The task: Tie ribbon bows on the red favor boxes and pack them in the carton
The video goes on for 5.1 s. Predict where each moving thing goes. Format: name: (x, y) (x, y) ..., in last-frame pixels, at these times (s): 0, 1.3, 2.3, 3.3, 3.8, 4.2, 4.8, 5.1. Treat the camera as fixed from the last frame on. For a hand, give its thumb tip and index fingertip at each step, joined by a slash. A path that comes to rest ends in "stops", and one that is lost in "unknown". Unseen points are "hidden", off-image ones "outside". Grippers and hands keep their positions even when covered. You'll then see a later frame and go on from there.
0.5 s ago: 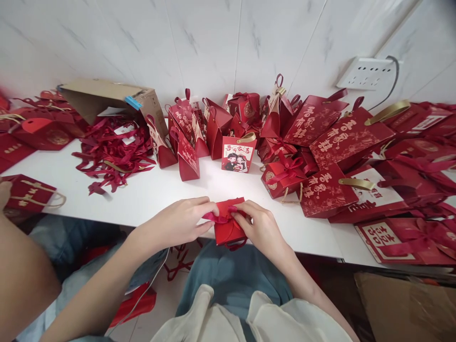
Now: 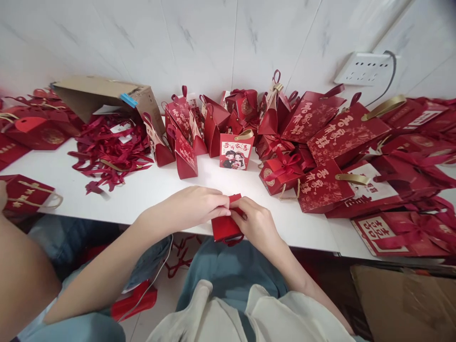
left hand: (226, 211)/(219, 216) (223, 213)/(229, 210) (227, 204)/(230, 217) (230, 204)/(233, 218) (222, 208)/(225, 216) (218, 215)/(218, 221) (218, 216)/(215, 226) (217, 214)/(214, 226)
right hand: (231, 209)/(226, 210) (234, 210)/(232, 210) (245, 205)/(238, 206) (242, 213)/(234, 213) (256, 211)/(244, 210) (249, 215)/(253, 219) (239, 213)/(248, 227) (239, 214)/(251, 225)

